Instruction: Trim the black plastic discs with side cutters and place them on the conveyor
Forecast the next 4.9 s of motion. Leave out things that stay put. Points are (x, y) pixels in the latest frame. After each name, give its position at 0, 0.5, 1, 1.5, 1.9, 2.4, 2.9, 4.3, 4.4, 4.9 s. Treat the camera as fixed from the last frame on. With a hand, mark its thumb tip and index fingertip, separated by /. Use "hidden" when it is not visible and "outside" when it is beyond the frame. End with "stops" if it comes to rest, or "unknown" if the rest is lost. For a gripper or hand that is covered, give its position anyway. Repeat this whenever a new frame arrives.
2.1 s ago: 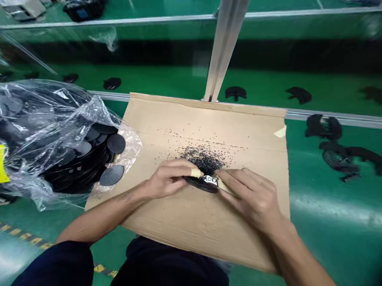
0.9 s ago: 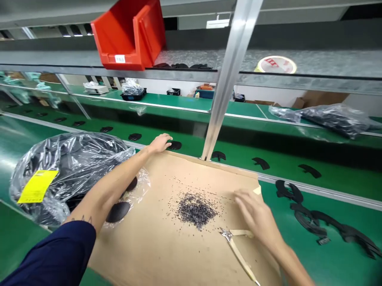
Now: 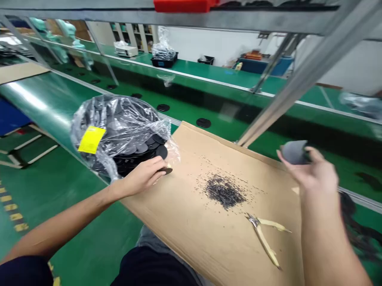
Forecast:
small round black disc: (165, 170) (226, 199) (227, 209) (227, 209) (225, 202) (223, 201) (224, 203) (225, 205) stops
notched black plastic disc: (295, 153) (230, 208) (230, 216) (228, 215) (228, 206) (226, 207) (226, 207) (227, 210) stops
left hand: (165, 171)/(167, 171) (232, 197)/(240, 194) (229, 204)/(237, 199) (229, 205)/(235, 200) (230, 204)/(234, 195) (228, 200)/(231, 192) (229, 202)/(229, 196) (232, 213)/(239, 200) (231, 212)/(238, 200) (231, 215)/(238, 203)
right hand: (303, 131)/(279, 139) (229, 208)/(227, 195) (229, 208)/(224, 210) (232, 207)/(219, 200) (234, 206)/(223, 194) (229, 207)/(227, 209) (231, 205)/(227, 212) (231, 213)/(230, 201) (231, 213)/(230, 201) (231, 212)/(228, 203)

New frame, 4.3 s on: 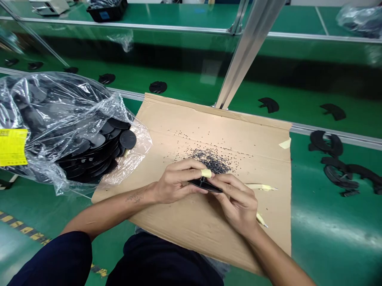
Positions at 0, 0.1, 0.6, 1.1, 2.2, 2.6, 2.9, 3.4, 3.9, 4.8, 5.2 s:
side cutters with cream handles: (258, 191) (258, 191) (258, 191) (258, 191) (258, 191) (258, 191) (258, 191) (250, 186) (227, 185) (224, 185) (230, 181)
small round black disc: (201, 183) (201, 183) (201, 184) (200, 185) (189, 191) (197, 187) (200, 179) (193, 173) stops
notched black plastic disc: (206, 186) (206, 186) (206, 187) (204, 187) (202, 199) (201, 193) (204, 182) (198, 177) stops
left hand: (209, 191)/(217, 173) (208, 189)/(216, 173) (209, 193)/(216, 177) (212, 192)/(211, 182) (206, 193)/(208, 191) (206, 183)/(210, 186) (209, 180)/(209, 170) (205, 179)/(205, 169) (206, 182)/(206, 172) (207, 186)/(207, 177) (207, 184)/(208, 173)
right hand: (213, 188)/(207, 176) (213, 187)/(207, 176) (213, 187)/(205, 179) (214, 187)/(209, 185) (211, 190)/(207, 190) (213, 188)/(212, 186) (220, 184)/(217, 173) (243, 189)/(241, 173) (221, 189)/(220, 172) (218, 189)/(216, 175) (222, 184)/(222, 171)

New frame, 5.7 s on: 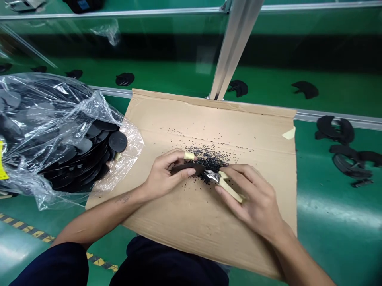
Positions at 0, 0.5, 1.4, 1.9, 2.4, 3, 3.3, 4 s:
side cutters with cream handles: (226, 183) (212, 208) (231, 187) (230, 188) (229, 181) (243, 174) (258, 198) (265, 202)
small round black disc: (186, 168) (199, 180) (202, 185) (203, 188) (196, 181) (188, 164) (184, 128) (169, 82)
notched black plastic disc: (190, 169) (204, 183) (206, 187) (206, 190) (201, 182) (193, 166) (188, 128) (169, 82)
notched black plastic disc: (239, 87) (239, 87) (239, 87) (239, 87) (239, 87) (239, 87) (239, 87) (227, 87)
left hand: (196, 169)/(197, 159) (194, 174)/(206, 169) (193, 177)/(209, 175) (196, 180)/(211, 177) (199, 185)/(212, 172) (183, 150)/(195, 155) (180, 123)/(189, 123) (227, 78)/(222, 74)
right hand: (219, 185)/(219, 171) (207, 204)/(208, 191) (224, 186)/(225, 173) (226, 188)/(222, 176) (226, 177)/(225, 166) (235, 178)/(235, 163) (251, 197)/(247, 183) (251, 201)/(252, 189)

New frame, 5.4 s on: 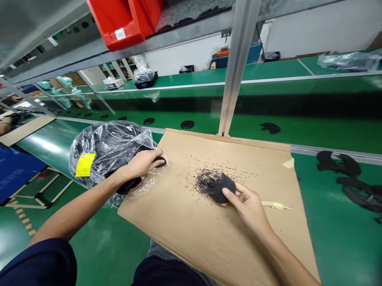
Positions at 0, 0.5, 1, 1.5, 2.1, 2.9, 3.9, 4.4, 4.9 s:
small round black disc: (159, 161) (209, 184) (208, 187) (207, 182) (210, 188) (212, 189) (210, 193) (209, 200) (209, 200)
notched black plastic disc: (222, 189) (222, 193) (219, 193) (219, 192) (220, 193) (221, 193) (216, 197) (214, 204) (214, 204)
left hand: (163, 160)/(161, 161) (212, 179)/(208, 175) (211, 186)/(211, 177) (205, 176)/(200, 171) (208, 187)/(207, 178) (211, 189)/(212, 179) (214, 199)/(217, 186) (211, 200)/(216, 193) (210, 200)/(216, 195)
right hand: (222, 186)/(216, 181) (221, 191)/(218, 188) (218, 193)/(217, 193) (218, 193)/(217, 192) (218, 193)/(219, 192) (218, 193)/(219, 195) (219, 198)/(216, 197) (218, 202)/(213, 202) (218, 203)/(214, 206)

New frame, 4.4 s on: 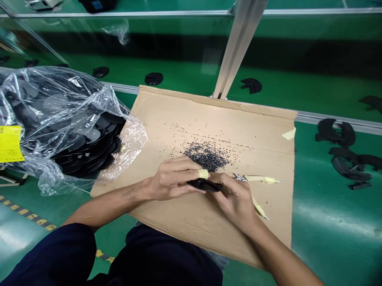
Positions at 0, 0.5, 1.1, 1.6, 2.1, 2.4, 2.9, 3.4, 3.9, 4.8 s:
side cutters with cream handles: (252, 185) (252, 185) (252, 185) (252, 185) (252, 185) (250, 181) (227, 168) (225, 181) stops
small round black disc: (200, 184) (200, 183) (195, 188) (183, 191) (194, 170) (191, 167) (188, 162) (192, 167) stops
notched black plastic disc: (207, 186) (206, 186) (201, 191) (194, 197) (201, 174) (198, 169) (194, 164) (197, 170) stops
left hand: (203, 184)/(210, 177) (203, 185)/(210, 179) (204, 184)/(209, 186) (203, 191)/(205, 190) (203, 172)/(208, 164) (201, 170)/(205, 158) (201, 169)/(204, 159) (202, 177)/(207, 166) stops
right hand: (211, 183)/(205, 183) (210, 184)/(206, 188) (205, 186)/(200, 180) (206, 194)/(203, 190) (222, 189)/(226, 168) (246, 189)/(247, 172) (219, 167)/(213, 161) (216, 181)/(216, 166) (217, 178)/(216, 167) (214, 179)/(215, 163)

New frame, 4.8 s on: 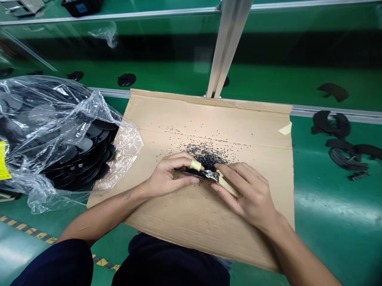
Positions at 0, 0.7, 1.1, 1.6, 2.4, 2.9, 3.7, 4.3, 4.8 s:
side cutters with cream handles: (224, 181) (223, 177) (230, 181) (214, 195) (227, 179) (227, 182) (227, 175) (246, 183) (259, 200)
small round black disc: (191, 173) (190, 174) (183, 163) (198, 170) (199, 177) (201, 181) (194, 176) (188, 139) (170, 83)
notched black plastic disc: (196, 175) (195, 175) (189, 164) (203, 171) (204, 180) (205, 184) (199, 176) (194, 139) (172, 83)
left hand: (201, 180)/(204, 168) (202, 179)/(207, 166) (193, 160)/(192, 152) (193, 168)/(203, 159) (192, 171)/(206, 167) (194, 175)/(207, 171) (198, 177)/(210, 165) (180, 128)/(196, 129) (178, 81)/(177, 77)
right hand: (213, 182)/(212, 165) (215, 173)/(217, 161) (216, 182)/(213, 169) (207, 192)/(209, 179) (223, 175)/(220, 163) (228, 173)/(220, 167) (226, 169)/(222, 159) (240, 182)/(239, 175) (254, 197)/(255, 184)

